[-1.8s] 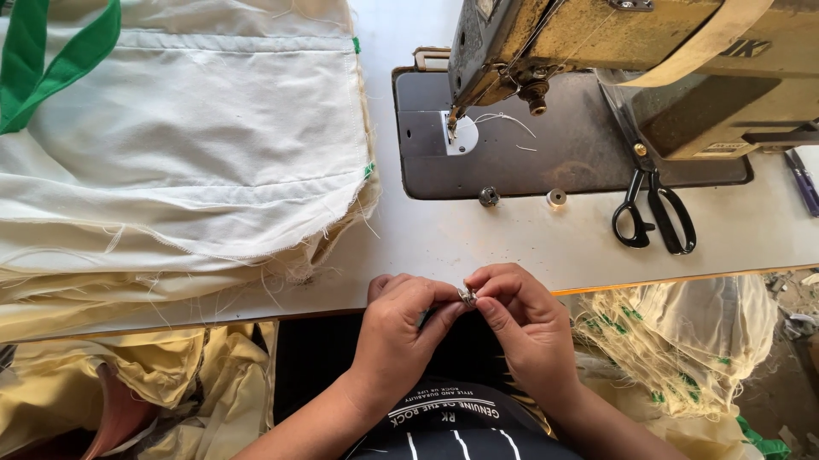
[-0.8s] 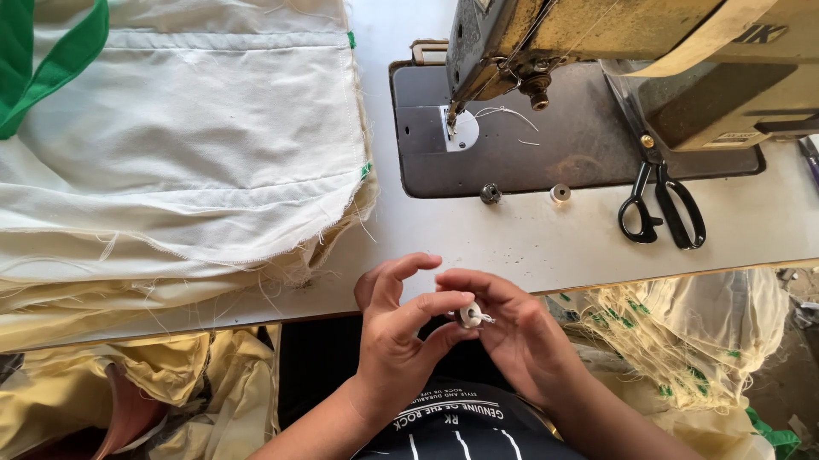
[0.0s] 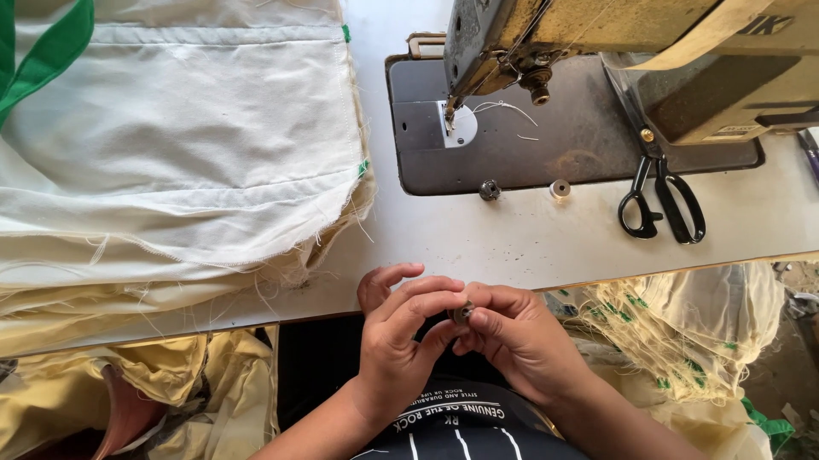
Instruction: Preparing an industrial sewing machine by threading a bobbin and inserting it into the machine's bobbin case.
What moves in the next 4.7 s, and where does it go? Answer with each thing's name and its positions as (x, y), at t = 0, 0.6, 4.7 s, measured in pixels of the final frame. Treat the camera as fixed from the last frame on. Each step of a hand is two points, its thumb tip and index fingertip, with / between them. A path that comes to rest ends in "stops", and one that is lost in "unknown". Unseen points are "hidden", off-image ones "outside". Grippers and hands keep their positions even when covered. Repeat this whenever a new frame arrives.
left hand: (462, 317)/(460, 298) (469, 315)/(470, 316) unknown
right hand: (471, 315)/(454, 315) (476, 326)/(468, 321) outside

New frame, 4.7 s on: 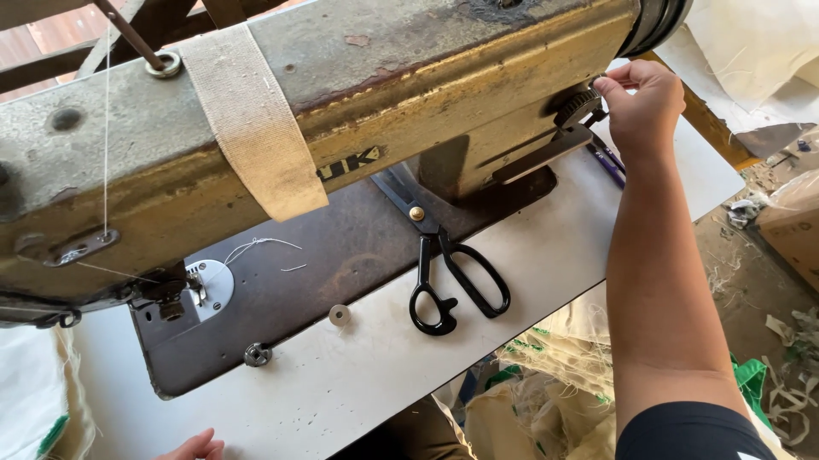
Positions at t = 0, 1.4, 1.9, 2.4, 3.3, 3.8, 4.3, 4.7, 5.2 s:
small metal bobbin: hidden (624, 68) (476, 344) outside (254, 458) (163, 444) outside outside hidden
small tuft of tangled thread: hidden hidden hidden hidden (312, 425) (299, 398) (279, 442) (279, 455) outside
right hand: (599, 81)/(603, 86) (622, 94)/(627, 63) (492, 336)/(484, 324) (335, 447)/(319, 433) (292, 447)/(292, 445) (280, 423)/(283, 431) outside outside outside

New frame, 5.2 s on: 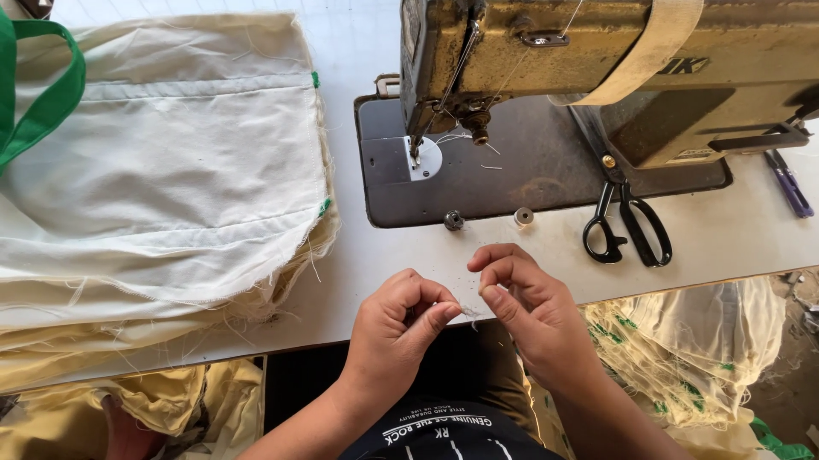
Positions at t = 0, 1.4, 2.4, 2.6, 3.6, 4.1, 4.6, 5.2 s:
small metal bobbin: hidden hidden hidden hidden (383, 388) (415, 349) (469, 359) (468, 362)
small tuft of tangled thread: (468, 310) (403, 251) stops
white sewing thread: (490, 147) (501, 306) (485, 314) (479, 315) (508, 318) (522, 320) (486, 337) (474, 357)
left hand: (457, 306)/(451, 316) (494, 300)/(497, 303) (474, 318)/(481, 308) (470, 312)/(472, 319) (390, 400)/(401, 387) (410, 359)/(427, 319) (472, 362)/(472, 341) (475, 379)/(468, 349)
right hand: (485, 293)/(478, 299) (500, 305)/(488, 311) (481, 315)/(485, 306) (480, 312)/(479, 304) (530, 354)/(539, 393) (534, 330)/(531, 340) (513, 348)/(497, 346) (494, 367)/(491, 368)

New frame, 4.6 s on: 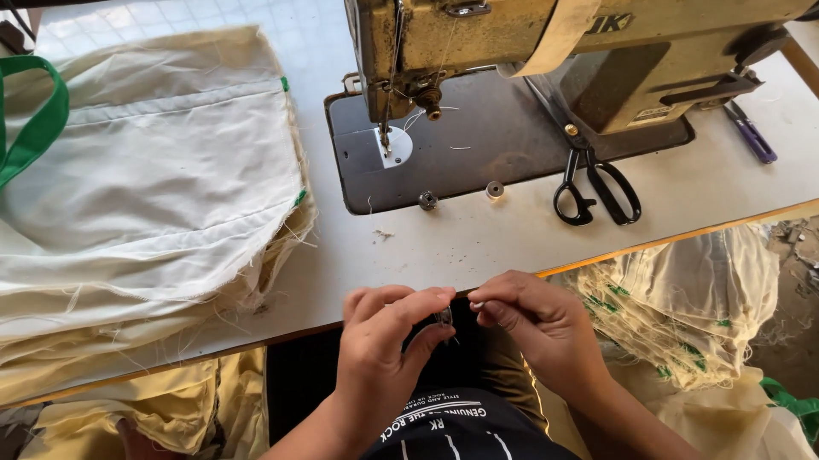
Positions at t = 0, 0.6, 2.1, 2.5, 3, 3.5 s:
small metal bobbin: (444, 317) (442, 319) (429, 318) (427, 304) stops
white sewing thread: (468, 304) (455, 321) hidden hidden hidden hidden
left hand: (449, 321)/(444, 298) (449, 334)/(442, 307) (424, 320)/(418, 312) (413, 317)/(422, 313) (410, 314)/(409, 296) (421, 310)/(424, 300)
right hand: (486, 304)/(471, 303) (467, 320)/(464, 322) (439, 325)/(431, 320) (434, 314)/(436, 312) (442, 307)/(438, 305) (437, 311)/(431, 308)

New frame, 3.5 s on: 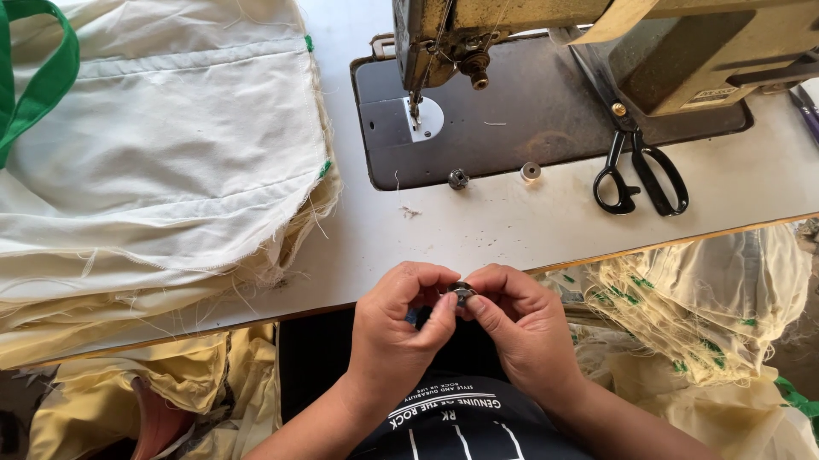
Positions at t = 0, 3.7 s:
left hand: (454, 297)/(458, 287) (599, 272)/(610, 256)
right hand: (469, 298)/(462, 295) outside

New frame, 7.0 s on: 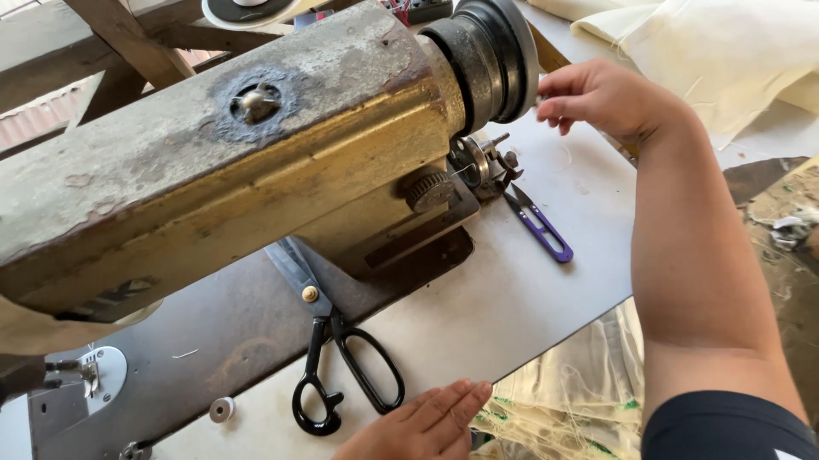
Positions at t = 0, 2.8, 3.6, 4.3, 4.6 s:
left hand: (472, 433)/(462, 427) outside outside outside outside
right hand: (539, 115)/(526, 117) (624, 121)/(639, 118) outside outside outside

